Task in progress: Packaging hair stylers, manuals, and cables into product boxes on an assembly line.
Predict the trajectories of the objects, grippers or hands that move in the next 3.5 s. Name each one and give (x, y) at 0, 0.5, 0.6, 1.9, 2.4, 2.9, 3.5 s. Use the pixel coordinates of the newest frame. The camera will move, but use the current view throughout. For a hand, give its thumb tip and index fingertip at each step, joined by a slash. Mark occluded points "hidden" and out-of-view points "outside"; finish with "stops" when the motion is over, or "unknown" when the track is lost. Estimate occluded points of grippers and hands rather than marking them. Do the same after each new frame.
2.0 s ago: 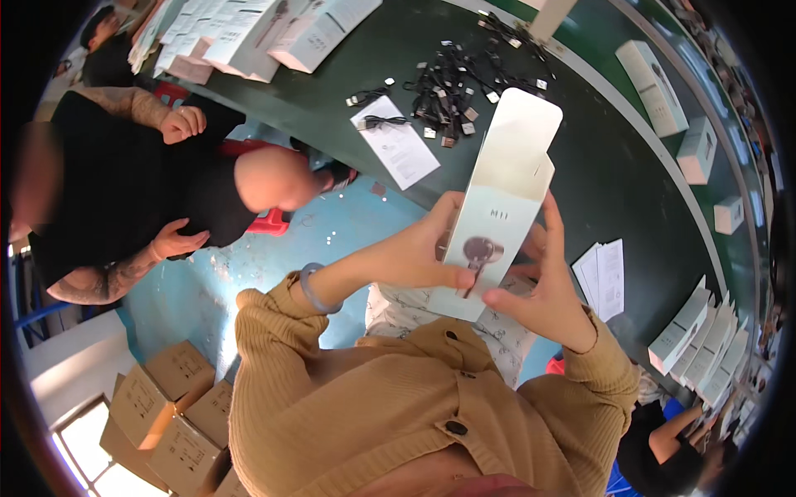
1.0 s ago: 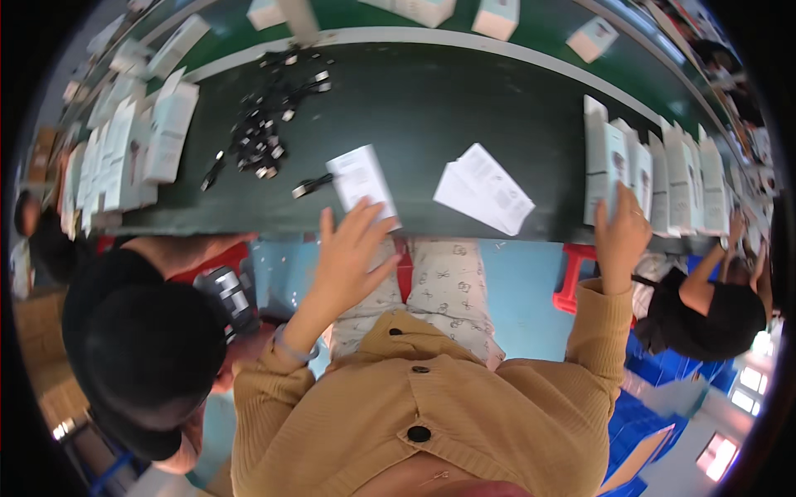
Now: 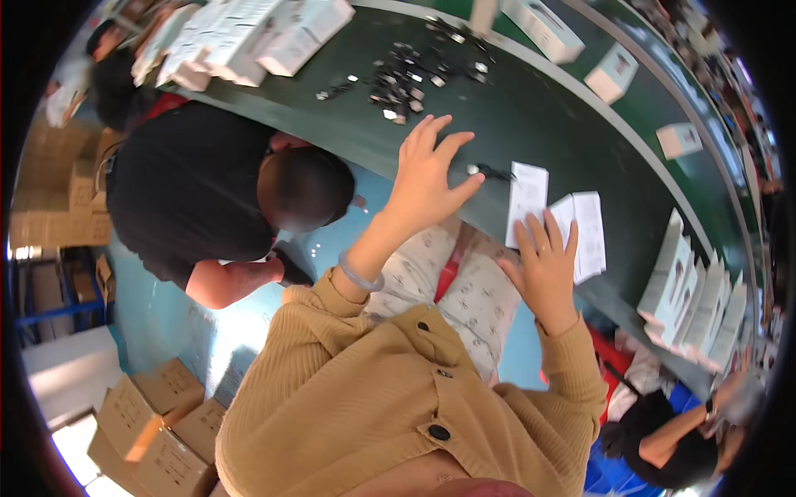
white hair styler box: (305, 35) (311, 24) (322, 22) (450, 238) (454, 256) (553, 250) (658, 257)
white paper manual: (527, 203) (542, 199) (576, 201) hidden hidden hidden hidden
coiled black USB cable: (493, 171) (493, 171) (493, 171) (493, 171) (518, 223) (541, 282) hidden
left hand: (472, 174)/(463, 134) (321, 51)/(302, 15) (316, 50)/(302, 13) (436, 304)/(428, 231) (434, 301)/(426, 230) (516, 342)/(528, 250) (451, 212)/(432, 136)
right hand: (512, 259)/(524, 223) (558, 237)/(559, 230) (608, 226)/(606, 221) (539, 208)/(546, 165) (550, 266)/(545, 247) (522, 336)/(563, 301) (651, 281)/(663, 277)

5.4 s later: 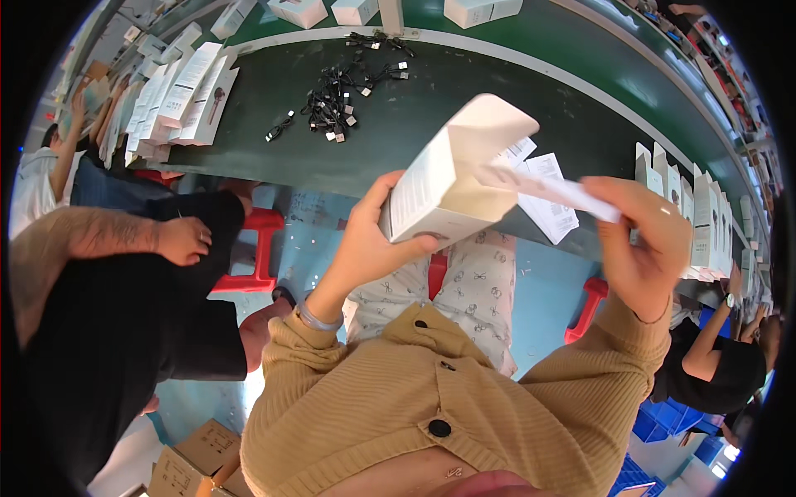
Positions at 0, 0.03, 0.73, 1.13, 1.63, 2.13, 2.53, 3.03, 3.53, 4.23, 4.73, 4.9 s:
white hair styler box: (448, 184) (452, 188) (343, 212) (364, 206) (415, 240) (596, 184) (644, 189) (635, 176) stops
white hair styler box: (190, 82) (190, 82) (190, 82) (190, 82) (190, 82) (190, 82) (190, 82) (190, 82) (195, 73) (190, 76) (323, 151) (413, 192)
white paper manual: (547, 190) (525, 191) (342, 224) (361, 222) hidden hidden hidden hidden hidden hidden hidden hidden
white paper manual: hidden hidden hidden hidden hidden hidden (549, 192) (549, 192) (554, 187) (607, 188) (592, 200) (560, 198)
coiled black USB cable: hidden hidden (355, 111) (415, 59) (432, 252) hidden hidden hidden hidden hidden hidden hidden
left hand: (438, 239)/(413, 175) (440, 246)/(415, 180) (363, 258)/(331, 219) (382, 258)/(345, 216) (441, 293)/(417, 229) (518, 257)/(508, 187) (356, 194)/(347, 154) (233, 117)/(202, 108) (219, 98)/(188, 83) (197, 102)/(170, 82) (346, 226)/(294, 167) (401, 259)/(357, 186)
right hand: (610, 208)/(606, 188) (581, 204)/(572, 186) (354, 106)/(367, 105) (425, 58)/(433, 55) (463, 273)/(462, 212) (563, 255)/(603, 213) (630, 213)/(647, 205) (558, 244)/(560, 215) (572, 223)/(572, 218) (635, 215)/(642, 207) (636, 224)/(634, 205) (630, 224)/(630, 200)

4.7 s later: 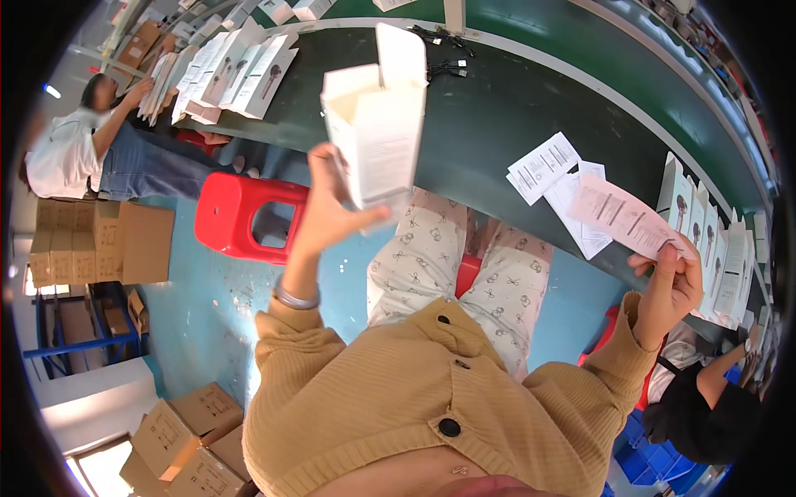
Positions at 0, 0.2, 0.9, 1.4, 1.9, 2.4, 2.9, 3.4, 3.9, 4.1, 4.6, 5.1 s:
white hair styler box: (377, 130) (459, 182) (489, 215) (443, 201) (418, 213) (475, 232) (592, 187) (725, 254) (722, 244) stops
white hair styler box: (250, 75) (250, 75) (250, 75) (250, 75) (250, 75) (250, 75) (250, 75) (250, 75) (250, 75) (248, 65) (363, 90) (479, 196)
white paper manual: (628, 219) (598, 210) (545, 185) (439, 205) (413, 228) hidden hidden hidden hidden hidden hidden hidden
white paper manual: (592, 195) (592, 195) (592, 195) (592, 195) (592, 195) (592, 195) (592, 195) (592, 195) (598, 200) (601, 193) (636, 186) (491, 170)
coiled black USB cable: hidden hidden hidden hidden (441, 97) (487, 240) hidden hidden hidden hidden hidden hidden
left hand: (388, 207)/(344, 143) (437, 248)/(405, 170) (464, 264)/(437, 191) (446, 275)/(425, 213) (425, 272)/(398, 217) (463, 285)/(445, 214) (529, 224)/(551, 193) (386, 168)/(380, 139) (264, 89)/(227, 77) (276, 86)/(248, 75) (367, 160)/(344, 109) (448, 277)/(444, 193)
right hand: (667, 248)/(667, 228) (661, 244)/(664, 220) (585, 181)/(571, 168) (484, 142)/(488, 114) (446, 99)/(454, 92) (513, 240)/(506, 201) (566, 277)/(610, 235) (725, 272)/(741, 265) (603, 243)/(601, 217) (620, 230)/(620, 215) (667, 211)/(666, 194) (548, 187)/(547, 154)

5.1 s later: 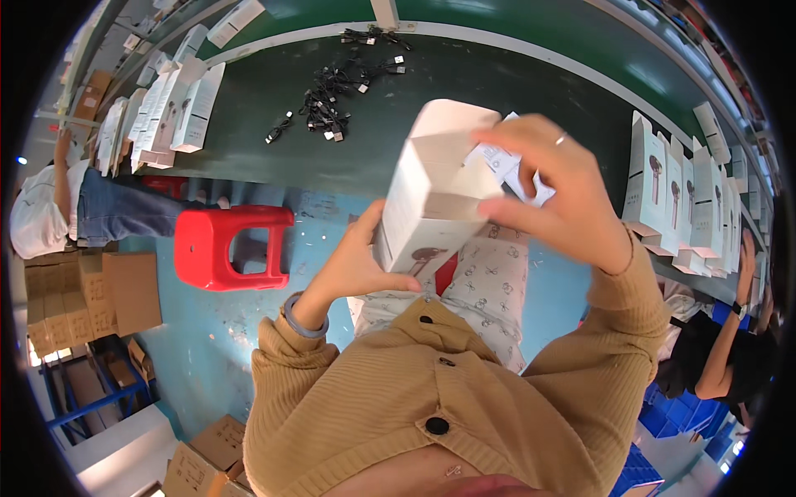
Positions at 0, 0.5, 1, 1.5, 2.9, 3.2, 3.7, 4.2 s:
white hair styler box: (435, 199) (340, 223) (364, 216) (427, 207) (691, 186) stops
white hair styler box: (172, 106) (172, 106) (172, 106) (172, 106) (178, 91) (164, 87) (307, 178) (462, 182)
white paper manual: (445, 168) (343, 232) (357, 231) (425, 221) hidden hidden hidden hidden
white paper manual: (498, 151) (498, 151) (498, 151) (498, 151) (471, 162) (472, 167) (515, 163) (468, 319)
coiled black USB cable: hidden hidden (392, 97) (425, 258) hidden hidden hidden hidden
left hand: (418, 286)/(401, 199) (381, 281)/(343, 226) (391, 274)/(351, 225) (447, 289)/(426, 217) (182, 117)/(152, 112) (186, 108)/(152, 111) (249, 209)/(330, 159) (403, 239)/(421, 202)
right hand: (502, 183)/(495, 148) (370, 137)/(382, 122) (406, 114)/(410, 97) (504, 260)/(505, 219) (486, 219)/(482, 193) (492, 224)/(489, 209) (545, 175)/(548, 172) (503, 283)/(483, 282)

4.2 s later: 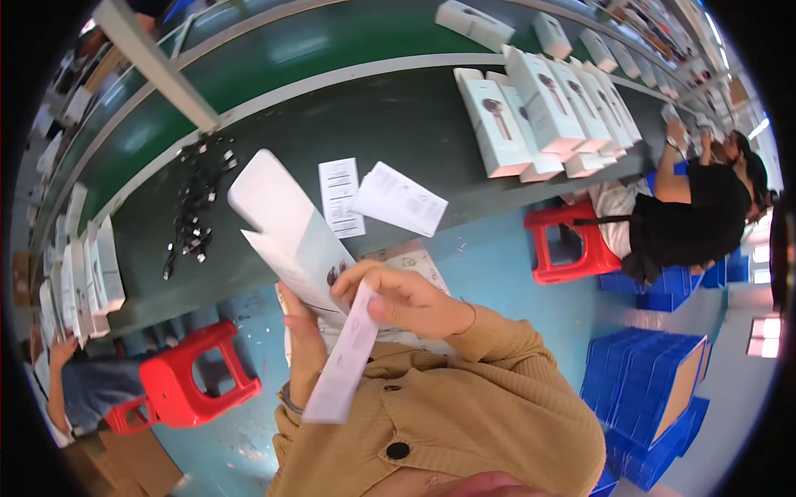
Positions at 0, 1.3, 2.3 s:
white hair styler box: (296, 242) (316, 273) (305, 259)
left hand: (289, 309)/(296, 268) (345, 320)/(310, 266) (378, 316)/(341, 256)
right hand: (372, 306)/(358, 313) (362, 274)/(337, 218) (381, 289)/(351, 231)

